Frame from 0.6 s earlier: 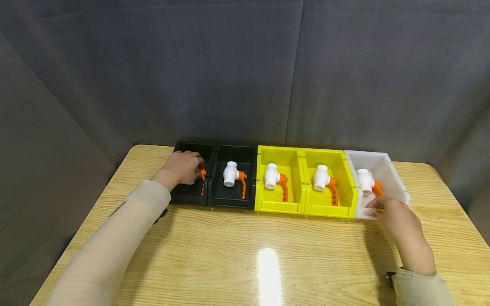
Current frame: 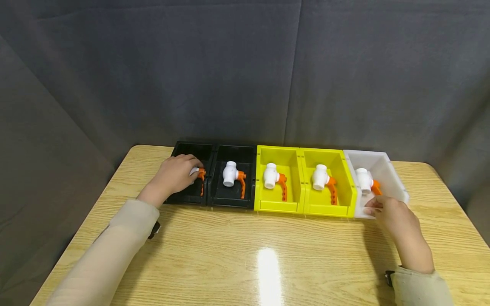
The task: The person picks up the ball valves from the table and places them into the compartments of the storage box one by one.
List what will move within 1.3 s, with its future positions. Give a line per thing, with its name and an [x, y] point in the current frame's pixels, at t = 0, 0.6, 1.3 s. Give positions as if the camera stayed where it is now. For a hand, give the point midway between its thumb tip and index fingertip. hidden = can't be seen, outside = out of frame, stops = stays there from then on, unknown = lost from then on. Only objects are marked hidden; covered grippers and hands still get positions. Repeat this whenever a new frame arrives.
left hand: [205, 169] [201, 174] [206, 184]

